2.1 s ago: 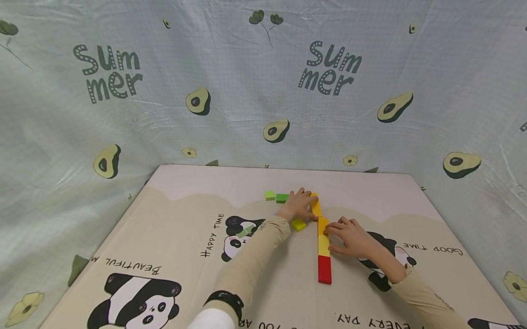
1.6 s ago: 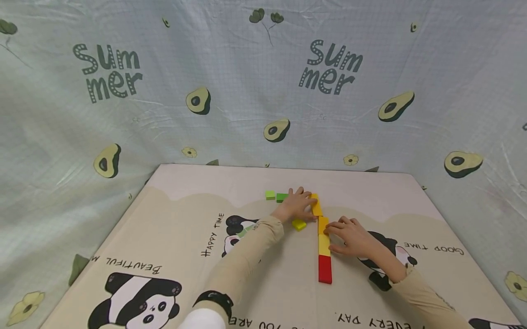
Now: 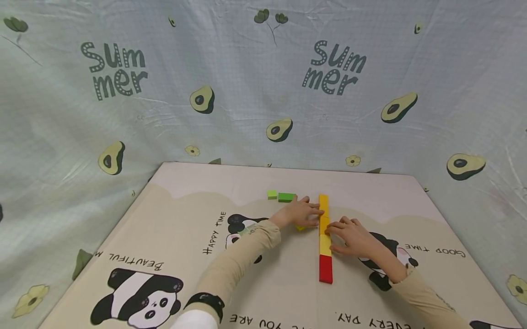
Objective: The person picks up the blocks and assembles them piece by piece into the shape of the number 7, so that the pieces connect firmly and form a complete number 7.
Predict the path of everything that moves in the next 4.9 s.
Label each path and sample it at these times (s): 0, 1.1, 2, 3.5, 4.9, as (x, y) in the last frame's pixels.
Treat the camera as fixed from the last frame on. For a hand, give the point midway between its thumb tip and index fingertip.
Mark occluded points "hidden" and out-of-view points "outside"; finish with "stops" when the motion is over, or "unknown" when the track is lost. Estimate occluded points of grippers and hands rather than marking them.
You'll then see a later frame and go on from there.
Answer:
left hand: (318, 218) (320, 217) (319, 218) (292, 228) (298, 225)

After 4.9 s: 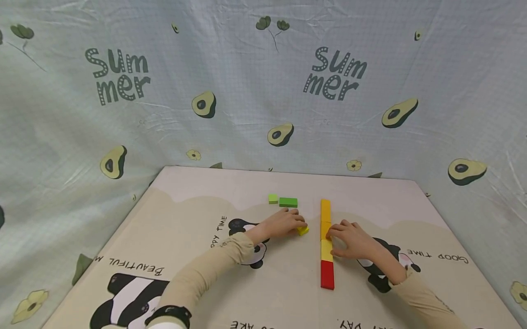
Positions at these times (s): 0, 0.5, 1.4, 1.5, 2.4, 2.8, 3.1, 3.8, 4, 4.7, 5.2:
small yellow square block: (303, 230) (303, 230) (306, 215) (307, 212) (315, 204) (316, 204) (315, 203) (314, 198) (315, 196) (320, 195) (321, 196)
left hand: (299, 230) (299, 229) (301, 215) (302, 212) (311, 204) (312, 203) (308, 207) (308, 206) (310, 205) (314, 204) (314, 203)

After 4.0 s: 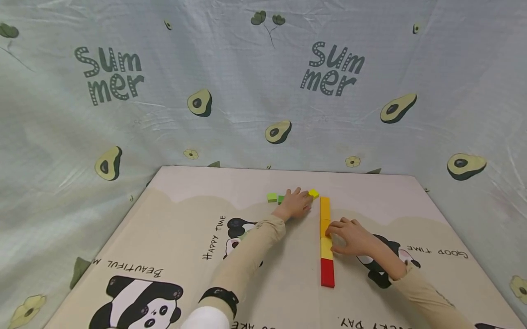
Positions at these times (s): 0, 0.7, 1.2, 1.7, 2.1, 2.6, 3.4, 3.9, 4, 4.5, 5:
small yellow square block: (314, 194) (319, 193) (320, 193) (322, 192) hidden hidden (324, 193) stops

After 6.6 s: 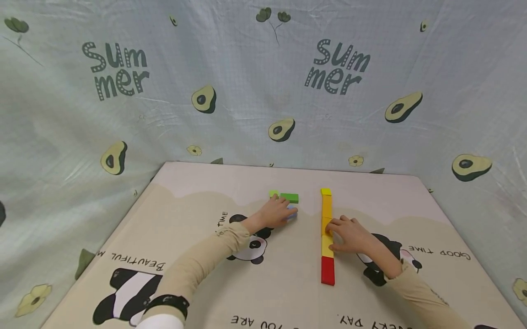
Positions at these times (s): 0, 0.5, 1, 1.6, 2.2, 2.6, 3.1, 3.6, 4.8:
blue rectangular block: (291, 213) (296, 211) (302, 205) (311, 193) (314, 196) (314, 198) (314, 199) (313, 198) (315, 193)
left hand: (289, 215) (292, 208) (296, 201) (305, 190) (308, 192) (309, 195) (307, 200) (303, 204) (308, 201)

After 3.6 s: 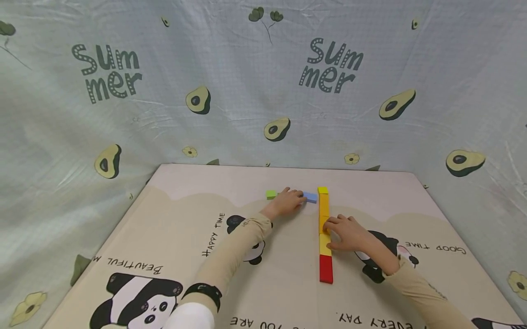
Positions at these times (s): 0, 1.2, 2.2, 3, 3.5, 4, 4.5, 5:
left hand: (300, 203) (305, 200) (305, 198) (304, 198) (292, 197) (283, 200) stops

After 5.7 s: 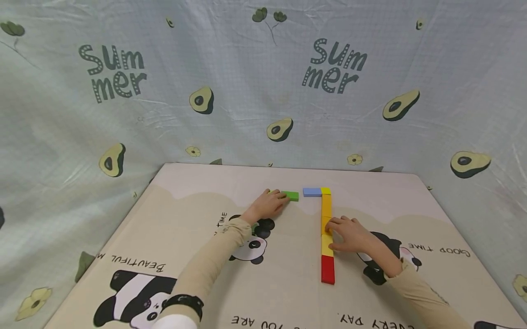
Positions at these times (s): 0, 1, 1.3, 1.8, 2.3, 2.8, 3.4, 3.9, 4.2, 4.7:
left hand: (283, 202) (287, 199) (288, 199) (288, 198) (289, 198) (290, 198) (287, 197) (281, 196) (275, 194) (269, 195)

